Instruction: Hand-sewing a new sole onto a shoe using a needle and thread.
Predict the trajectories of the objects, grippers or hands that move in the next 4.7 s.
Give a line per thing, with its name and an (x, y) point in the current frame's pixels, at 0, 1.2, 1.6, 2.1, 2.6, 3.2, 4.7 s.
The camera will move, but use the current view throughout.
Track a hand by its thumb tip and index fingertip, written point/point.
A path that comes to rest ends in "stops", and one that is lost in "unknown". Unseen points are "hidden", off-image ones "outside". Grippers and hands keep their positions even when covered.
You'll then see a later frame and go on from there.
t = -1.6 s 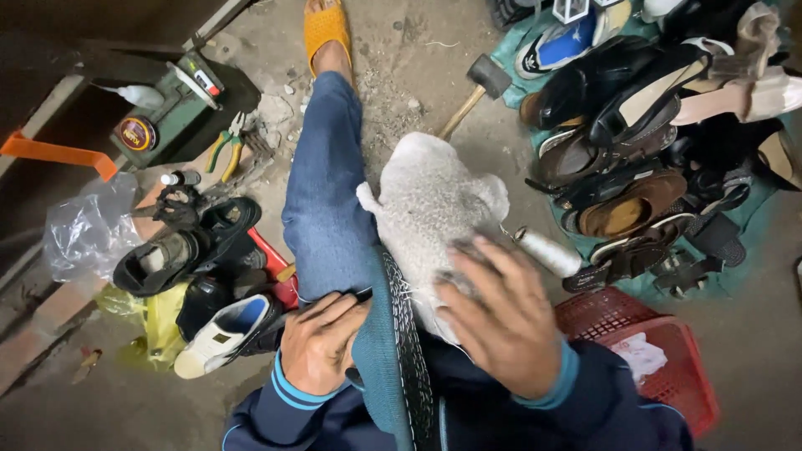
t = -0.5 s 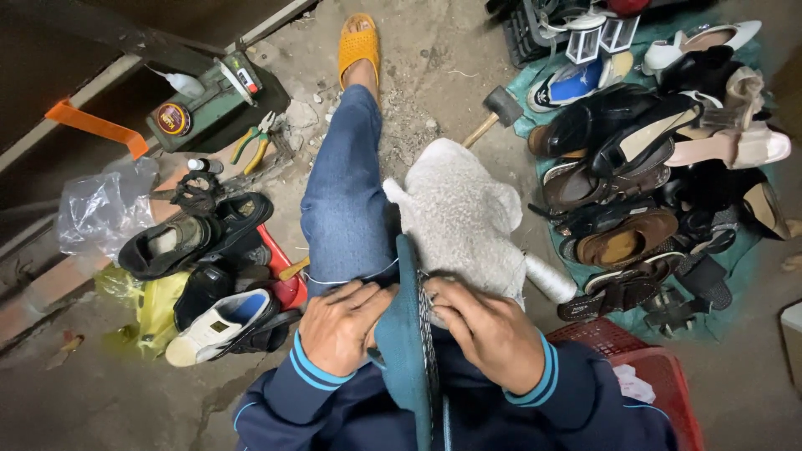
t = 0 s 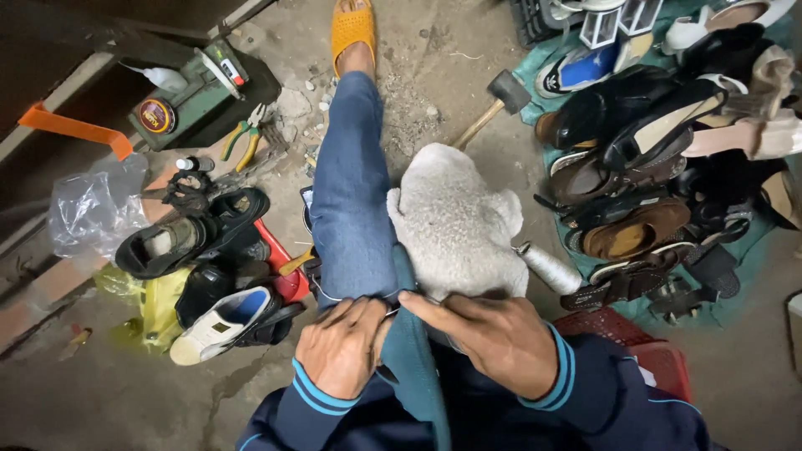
teal slide sandal: (411, 351) (418, 341) (452, 330) (471, 305) (481, 300) (489, 305) (487, 306)
sewing awl needle: hidden (362, 337) (379, 337) (394, 292) (398, 295) (403, 291) (309, 425)
white thread: (357, 301) (359, 299) (350, 311) (335, 312) (340, 319) (305, 328) (375, 388)
left hand: (393, 316)/(381, 316) (383, 337)/(382, 317) (384, 341)/(388, 340) (402, 303)/(404, 283) (408, 311)/(393, 304) (397, 297)/(394, 299) (337, 439)/(336, 439)
right hand: (446, 319)/(407, 296) (500, 424)/(464, 400) (496, 382)/(495, 306) (533, 337)/(553, 370) (551, 323)/(561, 357) (559, 332)/(577, 370) (560, 330)/(577, 371)

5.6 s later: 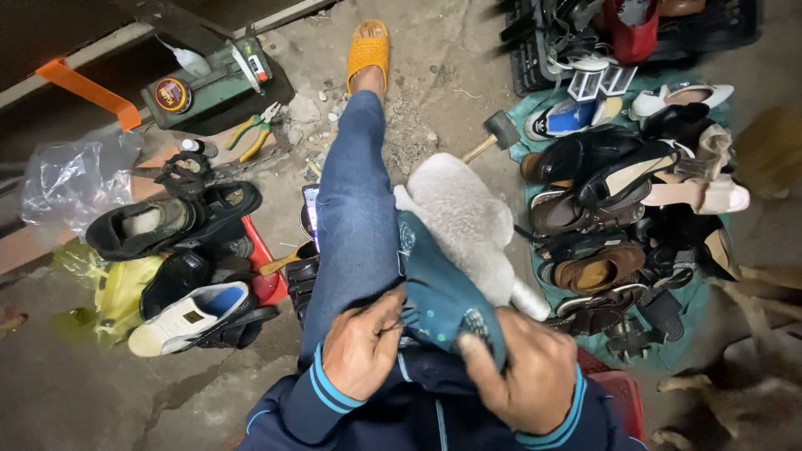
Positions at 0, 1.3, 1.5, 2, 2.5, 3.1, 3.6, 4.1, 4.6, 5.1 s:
teal slide sandal: (445, 291) (508, 278) (511, 280) (511, 280) (508, 282) (516, 278) (525, 280) (472, 289) (469, 292) (447, 309)
sewing awl needle: hidden (446, 285) (454, 281) (459, 278) (460, 277) (466, 273) (460, 272) hidden hidden hidden
white thread: hidden (384, 288) (384, 288) (384, 288) (384, 288) (384, 288) (450, 287) (512, 285) (512, 283) (487, 299)
left hand: (389, 323)/(410, 293) (427, 324)/(438, 294) (434, 314)/(450, 286) (439, 311)/(456, 283) (436, 312)/(456, 282) (442, 309)/(461, 279) (433, 306)/(458, 275) (427, 282)/(435, 276) (427, 284)/(410, 302) (401, 293)/(408, 297)
right hand: (468, 336)/(492, 342) (564, 291)/(538, 300) (573, 292)/(553, 275) (573, 290)/(555, 275) (560, 311)/(572, 290) (580, 287)/(567, 268) (556, 315)/(532, 280) (475, 336)/(489, 296) (473, 342)/(497, 304) (448, 366)/(471, 316)

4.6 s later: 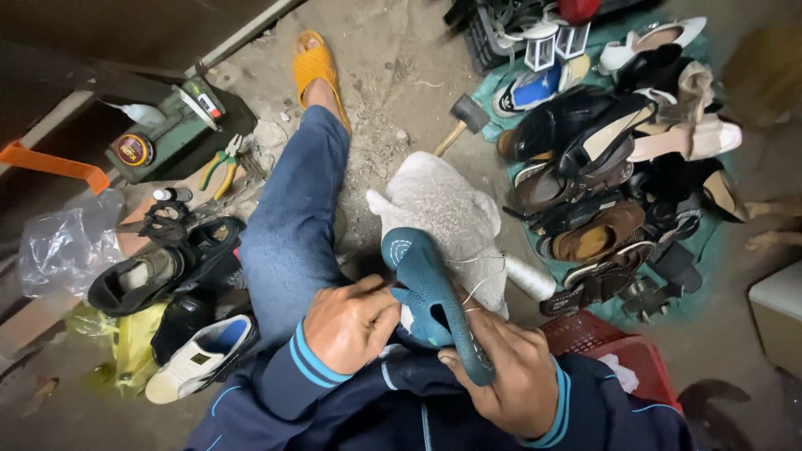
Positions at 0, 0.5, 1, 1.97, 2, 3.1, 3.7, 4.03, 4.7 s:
teal slide sandal: (432, 304) (416, 325) (406, 361) (385, 347) (385, 348) (394, 340) (395, 343) (404, 339) (397, 339)
white thread: (474, 288) (455, 306) (444, 366) (413, 296) (410, 295) (415, 319) (419, 318) (410, 298) (400, 300)
left hand: (393, 302)/(380, 323) (369, 315)/(379, 317) (377, 335)/(374, 342) (344, 325)/(354, 330) (349, 323)/(350, 335) (358, 332)/(375, 303) (371, 327)/(376, 313) (365, 333)/(378, 310) (375, 334)/(365, 326)
right hand: (443, 356)/(463, 312) (423, 383)/(442, 327) (417, 425)/(428, 367) (434, 309)/(432, 281) (424, 311)/(418, 281) (443, 330)/(446, 338) (439, 338)/(443, 348) (429, 311)/(416, 295) (421, 317)/(406, 287)

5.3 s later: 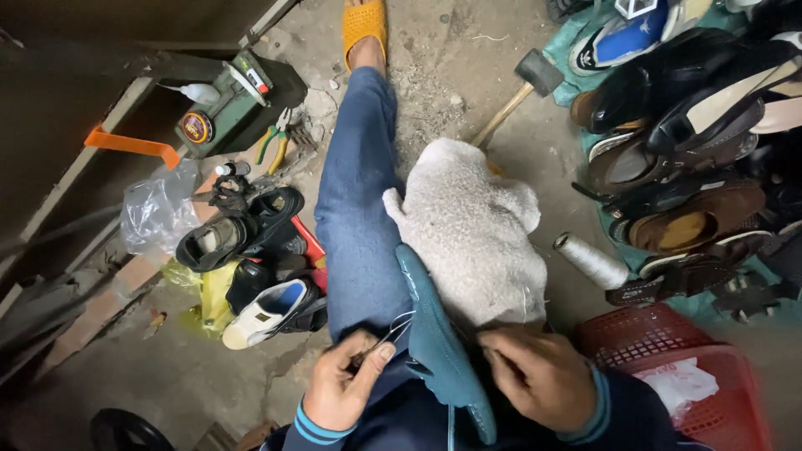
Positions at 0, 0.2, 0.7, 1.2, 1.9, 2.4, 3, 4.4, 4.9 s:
teal slide sandal: (439, 341) (442, 345) (486, 307) (485, 304) (489, 307) (492, 310) (488, 309) (385, 316) (385, 316)
sewing awl needle: (373, 346) (382, 343) (399, 342) (385, 351) (407, 305) (421, 324) (409, 321) (278, 353) (217, 357)
white thread: (401, 321) (402, 318) (403, 321) (401, 325) hidden hidden hidden (341, 324) (300, 329)
left hand: (386, 348)/(365, 374) (390, 344)/(403, 363) (404, 349)/(406, 372) (406, 344)/(407, 335) (407, 309)/(408, 284) (424, 325)/(408, 345) (423, 325)/(422, 322) (300, 344)/(301, 368) (237, 341)/(266, 357)
right hand: (490, 352)/(480, 342) outside/(480, 337) (544, 323)/(533, 284) (538, 332)/(530, 292) (542, 339)/(540, 298) (548, 341)/(545, 300) (542, 342)/(544, 303) (568, 281)/(586, 293) (387, 432)/(418, 313)

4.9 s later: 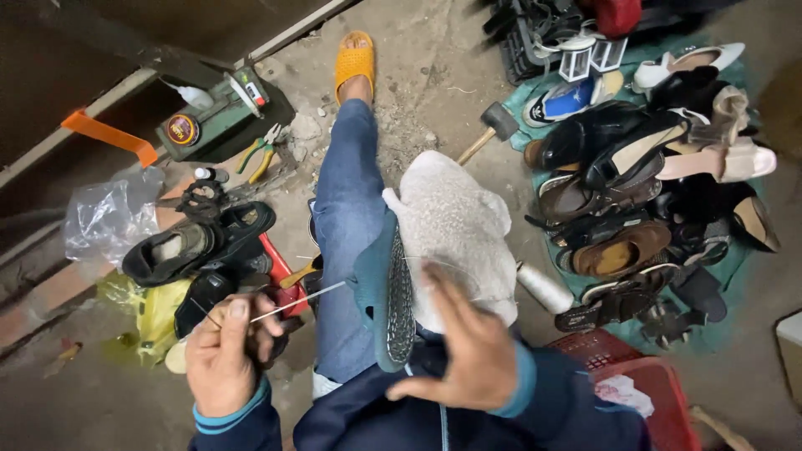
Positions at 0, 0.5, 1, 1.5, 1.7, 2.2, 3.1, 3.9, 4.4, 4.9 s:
teal slide sandal: (386, 291) (499, 267) (499, 262) (501, 269) (494, 281) (427, 296) (388, 309) (390, 309) (384, 312) (384, 311)
sewing awl needle: (213, 319) (366, 300) (435, 268) (442, 269) (432, 274) hidden hidden hidden hidden (323, 322)
white thread: (298, 302) (352, 276) (355, 273) (355, 273) (355, 273) (461, 317) (462, 280) (423, 271) (417, 282) (338, 273)
left hand: (237, 304)/(262, 326) (363, 333)/(371, 300) (415, 302)/(433, 270) (423, 302)/(438, 272) (413, 304)/(429, 277) (388, 294)/(386, 308) (353, 308)/(347, 315) (385, 294)/(362, 308) (355, 306)/(340, 305) (357, 330)/(324, 328)
right hand: (388, 397)/(425, 274) (529, 319)/(549, 295) (547, 273)/(524, 304) (556, 284)/(546, 286) (536, 317)/(530, 292) (452, 333)/(443, 295) (503, 283)/(519, 255) (442, 287)/(435, 276) (440, 290)/(436, 256) (463, 319)/(450, 322)

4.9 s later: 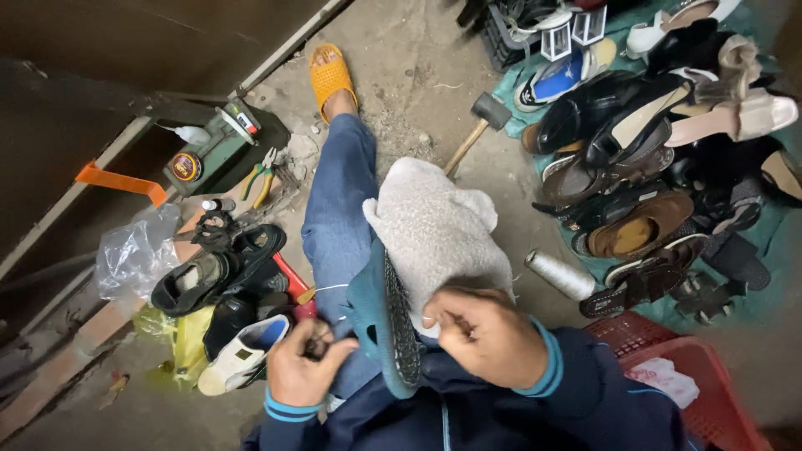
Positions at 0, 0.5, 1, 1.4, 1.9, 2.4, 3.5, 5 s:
teal slide sandal: (385, 319) (456, 281) (468, 270) (466, 273) (463, 272) (462, 272) (457, 275) (397, 313)
sewing awl needle: (323, 338) (394, 312) (402, 320) (379, 334) (397, 292) (385, 303) (400, 288) (224, 377)
white thread: (331, 288) (342, 292) (330, 293) (333, 292) (330, 295) (321, 297) (329, 296) (312, 312)
left hand: (357, 342)/(326, 344) (428, 317)/(381, 322) (425, 328)/(408, 293) (407, 327)/(392, 341) (387, 302)/(395, 294) (397, 292)/(412, 288) (414, 285)/(401, 270) (256, 356)/(222, 332)
right hand: (449, 323)/(435, 328) (486, 299)/(484, 255) (507, 290)/(510, 269) (511, 284)/(508, 272) (517, 283)/(506, 276) (518, 284)/(510, 279) (513, 286)/(503, 284) (417, 370)/(426, 311)

